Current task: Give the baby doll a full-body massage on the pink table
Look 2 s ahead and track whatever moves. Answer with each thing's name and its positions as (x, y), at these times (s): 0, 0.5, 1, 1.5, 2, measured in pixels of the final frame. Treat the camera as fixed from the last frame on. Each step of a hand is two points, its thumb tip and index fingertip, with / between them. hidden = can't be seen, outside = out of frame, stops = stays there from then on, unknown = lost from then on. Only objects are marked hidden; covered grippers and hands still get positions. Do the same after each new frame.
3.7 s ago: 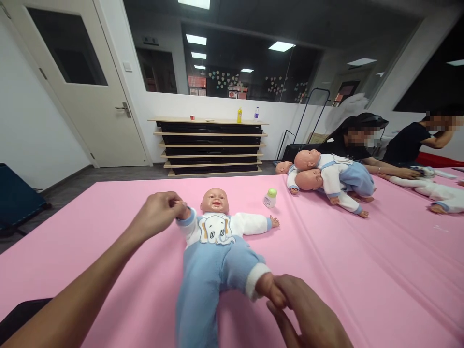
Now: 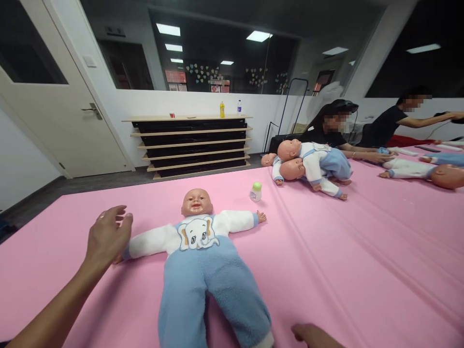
baby doll in blue and white elephant onesie: (199, 253) (202, 257) (199, 263) (199, 263) (200, 257)
left hand: (133, 214)/(132, 207) (264, 206)/(263, 210) (262, 210)/(263, 216) (259, 208)/(260, 215) (260, 211)/(263, 213)

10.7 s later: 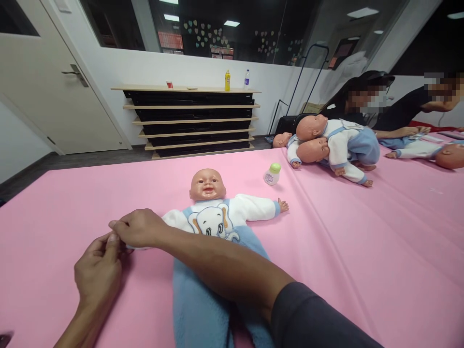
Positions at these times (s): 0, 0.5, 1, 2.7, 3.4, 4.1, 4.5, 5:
baby doll in blue and white elephant onesie: (214, 244) (214, 244) (214, 243) (216, 237) (218, 251) (218, 251) (222, 260) (218, 256)
left hand: (119, 235)/(121, 234) (115, 235)/(118, 235) (113, 236)/(123, 238) (120, 233)/(124, 229) (126, 244)/(122, 228) outside outside outside
right hand: (110, 226)/(121, 240) (112, 229)/(121, 240) (112, 230)/(124, 241) (120, 219)/(125, 218) outside outside outside outside

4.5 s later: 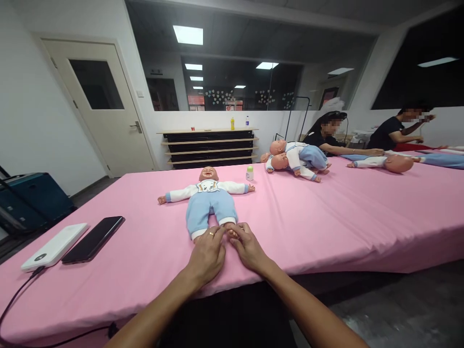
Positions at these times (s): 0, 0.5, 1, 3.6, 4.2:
left hand: (221, 243)/(226, 230) (233, 228)/(235, 217) unknown
right hand: (236, 238)/(227, 226) (232, 233)/(229, 223) (231, 228)/(225, 226) stops

